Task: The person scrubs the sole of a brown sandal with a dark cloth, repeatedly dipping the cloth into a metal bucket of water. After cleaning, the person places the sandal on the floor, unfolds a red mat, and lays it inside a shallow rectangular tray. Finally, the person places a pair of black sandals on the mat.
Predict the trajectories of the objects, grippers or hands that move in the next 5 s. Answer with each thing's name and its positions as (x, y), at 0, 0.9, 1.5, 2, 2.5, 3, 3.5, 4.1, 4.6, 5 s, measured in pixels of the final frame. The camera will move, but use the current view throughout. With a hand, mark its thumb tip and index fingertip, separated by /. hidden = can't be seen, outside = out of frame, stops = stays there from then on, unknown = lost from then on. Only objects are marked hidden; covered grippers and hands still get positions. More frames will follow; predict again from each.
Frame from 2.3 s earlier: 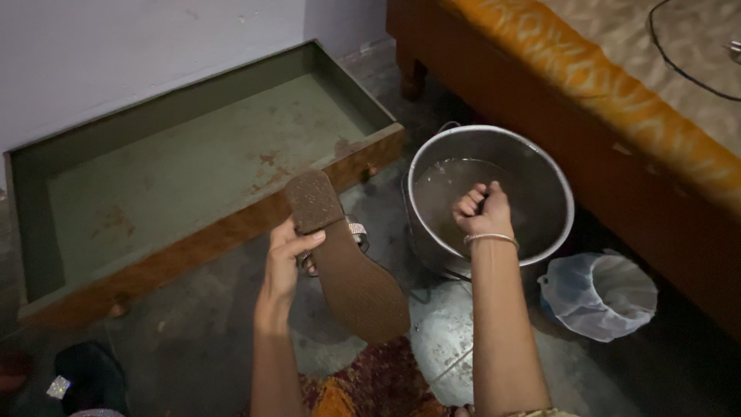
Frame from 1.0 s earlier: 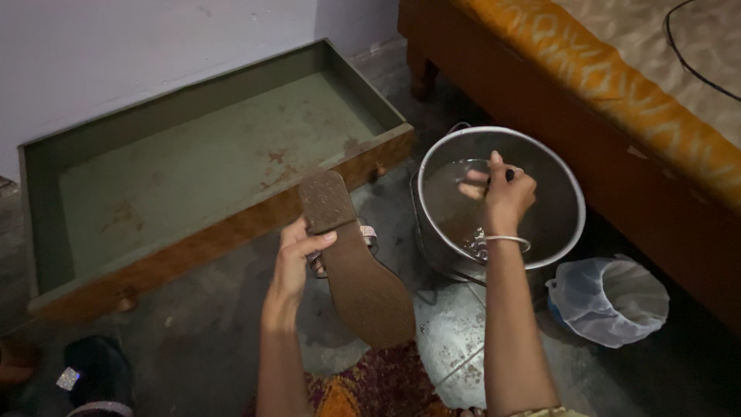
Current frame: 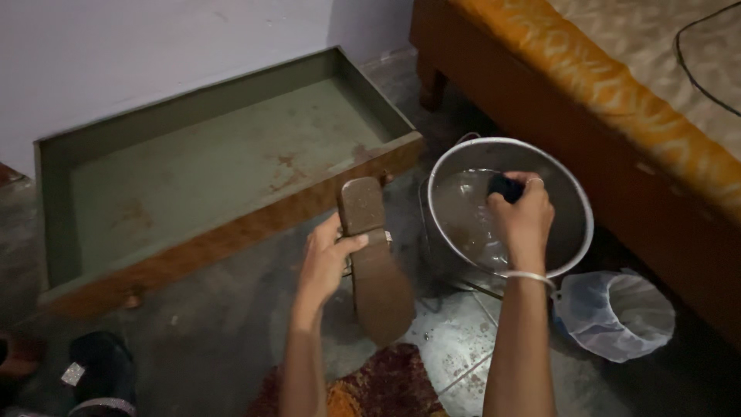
black sandal with brown sole and rhinestone strap: (375, 262) (363, 251) (358, 256) (358, 254) (360, 248) (360, 253) (358, 251) (365, 253) (342, 247) (340, 255)
small dark cloth: (505, 188) (353, 187) (339, 223) (341, 225) (371, 226) (362, 233) (366, 230) (372, 211) (366, 210) (325, 197)
left hand: (363, 236)/(362, 206) (356, 228)/(349, 197) (349, 230)/(346, 199) (347, 234)/(345, 199) (348, 244)/(342, 202) (351, 244)/(345, 219) (349, 244)/(341, 215) (354, 235)/(349, 202) (332, 228)/(323, 196) (327, 238)/(324, 215)
right hand: (491, 194)/(506, 176) (374, 198)/(358, 173) (355, 228)/(337, 212) (356, 230)/(344, 213) (356, 213)/(366, 216) (363, 210)/(363, 213) (365, 209)/(364, 211) (367, 206)/(373, 190) (366, 215)/(364, 191) (335, 215)/(325, 195)

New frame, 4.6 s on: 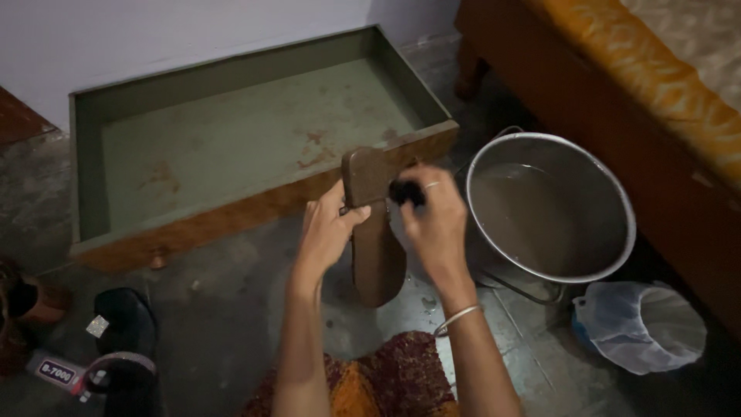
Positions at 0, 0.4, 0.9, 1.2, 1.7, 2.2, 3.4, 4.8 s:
black sandal with brown sole and rhinestone strap: (374, 228) (371, 236) (373, 231) (360, 204) (341, 200) (323, 209) (322, 215) (323, 220)
small dark cloth: (405, 192) (366, 175) (386, 205) (366, 206) (402, 239) (331, 203) (391, 201) (353, 221)
left hand: (366, 208)/(359, 175) (360, 218)/(357, 194) (340, 207)/(353, 195) (333, 186)/(343, 169) (298, 183)/(315, 177) (260, 213)/(288, 196) (261, 222)/(288, 207) (264, 220)/(294, 206)
right hand: (405, 198)/(406, 172) (374, 194)/(366, 173) (390, 208)/(397, 185) (362, 211)/(364, 192) (399, 247)/(397, 236) (339, 232)/(333, 210) (386, 201)/(397, 189) (364, 193)/(363, 178)

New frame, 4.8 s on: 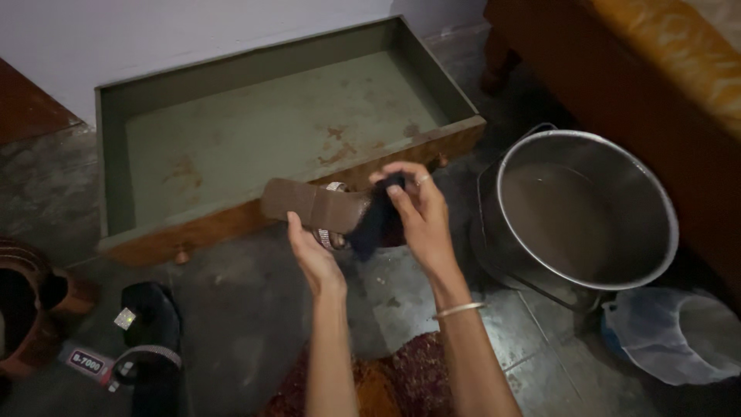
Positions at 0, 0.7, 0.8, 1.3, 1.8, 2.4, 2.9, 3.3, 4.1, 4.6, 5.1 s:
black sandal with brown sole and rhinestone strap: (345, 213) (344, 211) (344, 212) (332, 204) (330, 216) (338, 227) (334, 260) stops
small dark cloth: (377, 215) (393, 221) (388, 192) (324, 238) (401, 224) (425, 221) (413, 222) (408, 234) (507, 190) (559, 199) (497, 194)
left hand: (285, 213)/(315, 198) (292, 219)/(320, 209) (294, 215)/(326, 210) (274, 220)/(303, 201) (273, 223)/(302, 212) (334, 241)/(357, 213) (347, 298)/(356, 278) (395, 236)/(388, 220) (393, 211)/(395, 188) (441, 197)/(448, 178) (464, 190)/(462, 171)
right hand: (390, 187)/(389, 171) (396, 208)/(403, 199) (387, 199)/(391, 188) (347, 253)/(333, 239) (415, 202)/(413, 193) (445, 207)/(442, 197) (427, 218)/(427, 210) (426, 228)/(420, 219) (513, 188)/(517, 179) (577, 190)/(585, 180) (535, 159)/(528, 159)

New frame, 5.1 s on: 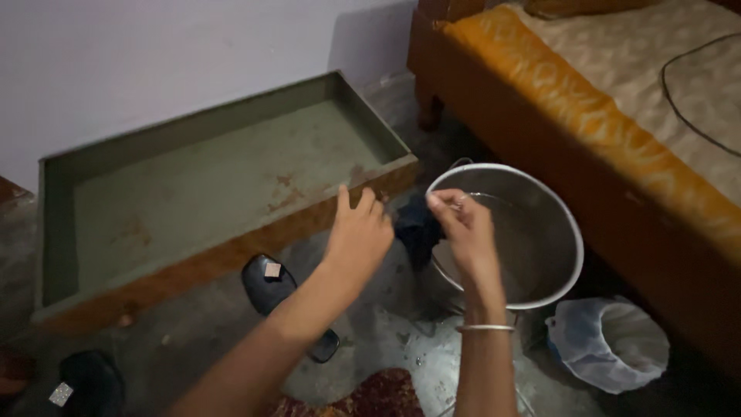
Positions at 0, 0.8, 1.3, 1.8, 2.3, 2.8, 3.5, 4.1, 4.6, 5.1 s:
black sandal with brown sole and rhinestone strap: (285, 303) (285, 303) (270, 319) (205, 361) (38, 403) outside outside outside stops
black sandal with rhinestone strap: (90, 394) (90, 394) (90, 394) outside outside outside outside stops
left hand: (382, 230)/(380, 212) (244, 273)/(246, 260) (175, 388)/(165, 350) outside/(12, 415) outside outside outside outside outside outside
right hand: (434, 199)/(432, 198) (367, 239)/(380, 248) (293, 320)/(293, 292) (240, 338)/(232, 323) (98, 358)/(87, 343) outside outside outside outside outside

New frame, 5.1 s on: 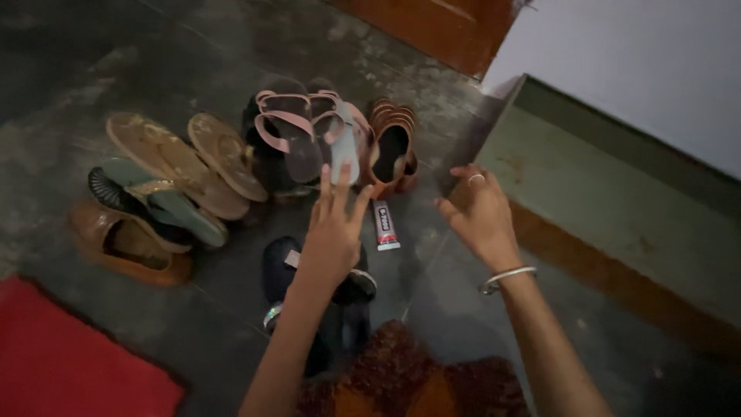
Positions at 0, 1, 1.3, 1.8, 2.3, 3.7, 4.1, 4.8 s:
red mat: (70, 361) (70, 361) (70, 361) outside outside outside outside outside
left hand: (342, 227)/(368, 186) outside/(148, 412) outside/(159, 409) (176, 416)/(163, 414) outside unknown
right hand: (440, 199)/(458, 173) (225, 301)/(228, 303) (215, 339)/(225, 336) (176, 316)/(197, 333) (215, 316)/(240, 293) (123, 146)/(110, 141) (168, 104)/(174, 101) (211, 239)/(213, 230)

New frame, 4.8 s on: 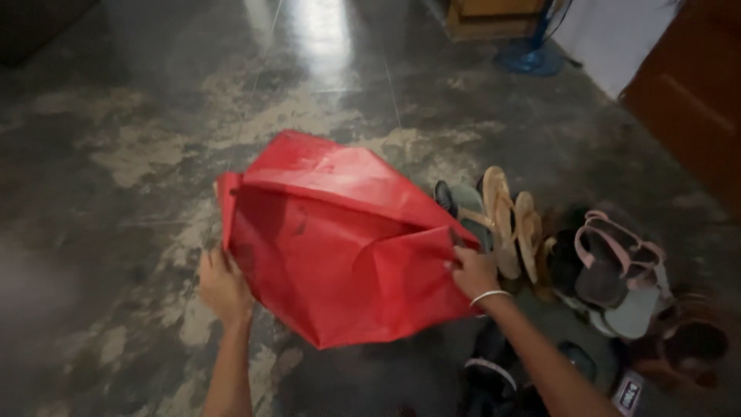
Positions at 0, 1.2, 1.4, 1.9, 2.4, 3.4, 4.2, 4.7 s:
red mat: (342, 241) (329, 260) (324, 261) (309, 258) (310, 267) (301, 291) (304, 298) (308, 308)
left hand: (227, 250)/(222, 242) (417, 215)/(420, 210) (396, 207)/(397, 192) (394, 301)/(403, 273) (413, 316)/(412, 291) (225, 298)/(223, 312) (226, 363)/(228, 381) (221, 363)/(227, 373)
right hand: (449, 264)/(452, 259) (459, 306)/(471, 297) (460, 296)/(474, 289) (450, 262)/(438, 279) (437, 292)/(431, 290) (448, 298)/(447, 295) (457, 298)/(453, 288) (456, 307)/(451, 297)

